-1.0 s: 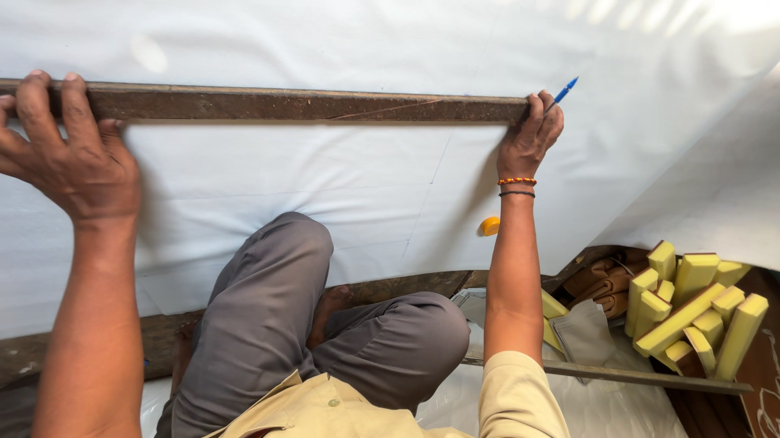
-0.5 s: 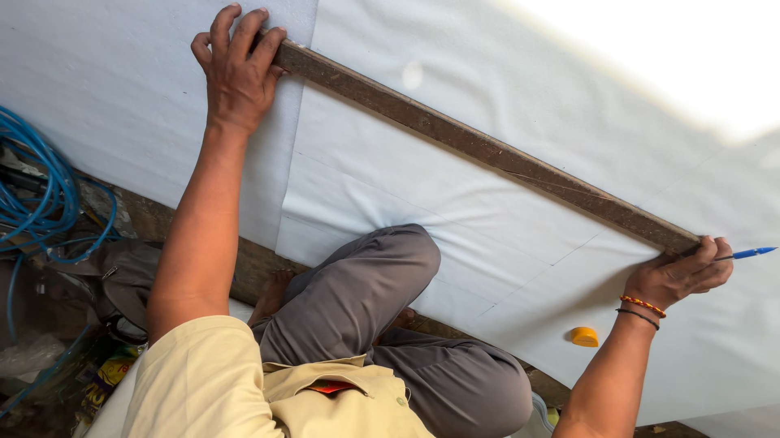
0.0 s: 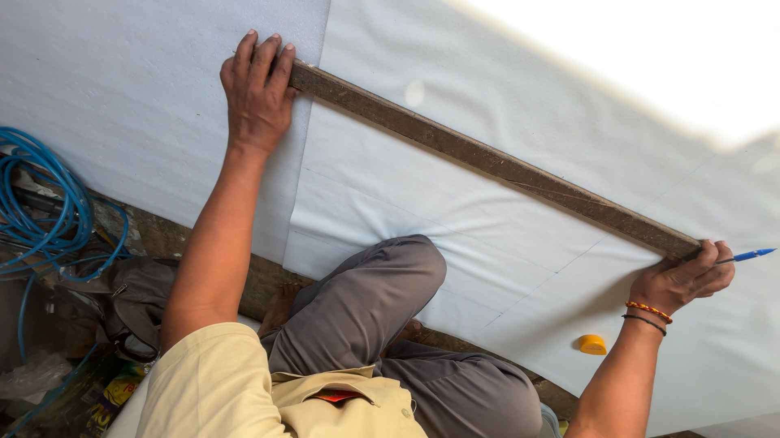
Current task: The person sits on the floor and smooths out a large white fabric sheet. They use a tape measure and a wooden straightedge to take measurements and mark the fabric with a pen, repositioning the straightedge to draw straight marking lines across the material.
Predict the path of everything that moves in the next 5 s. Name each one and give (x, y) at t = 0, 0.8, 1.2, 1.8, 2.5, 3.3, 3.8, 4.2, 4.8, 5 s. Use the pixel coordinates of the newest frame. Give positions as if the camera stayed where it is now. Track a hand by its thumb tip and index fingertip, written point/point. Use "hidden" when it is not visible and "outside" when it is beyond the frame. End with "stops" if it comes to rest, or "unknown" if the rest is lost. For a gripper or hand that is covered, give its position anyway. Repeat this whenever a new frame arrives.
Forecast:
long wooden straightedge: (480, 156) (497, 160) (471, 153) (433, 139) (443, 140) (540, 36) (521, 58) (509, 65) (517, 58) (517, 56)
blue ballpoint pen: (741, 257) (407, 103) (339, 83) (666, 226) (698, 231) outside outside outside outside outside
left hand: (301, 86)/(291, 53) (447, 169)/(434, 133) (442, 164)/(426, 118) (431, 176)/(425, 140) (410, 149)/(409, 120) (418, 4)/outside (412, 28)/(416, 2) (387, 38)/(401, 10) outside outside
right hand: (678, 268)/(701, 246) (413, 114)/(405, 93) (339, 90)/(334, 75) (663, 221)/(652, 212) (636, 251)/(670, 233) (779, 164)/outside (748, 171)/outside (730, 177)/(764, 169) (732, 175)/(764, 162) (730, 174)/(762, 160)

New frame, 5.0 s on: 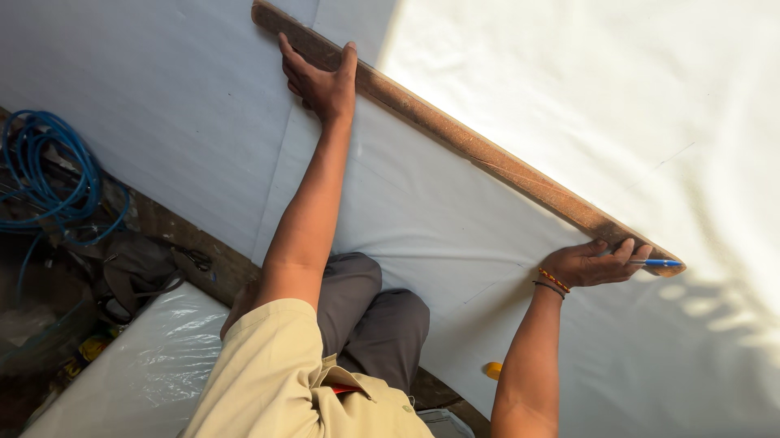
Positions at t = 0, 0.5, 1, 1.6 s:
left hand: (350, 47)/(277, 37) (355, 45)/(289, 36) (356, 46)/(292, 38) (395, 118)/(344, 78)

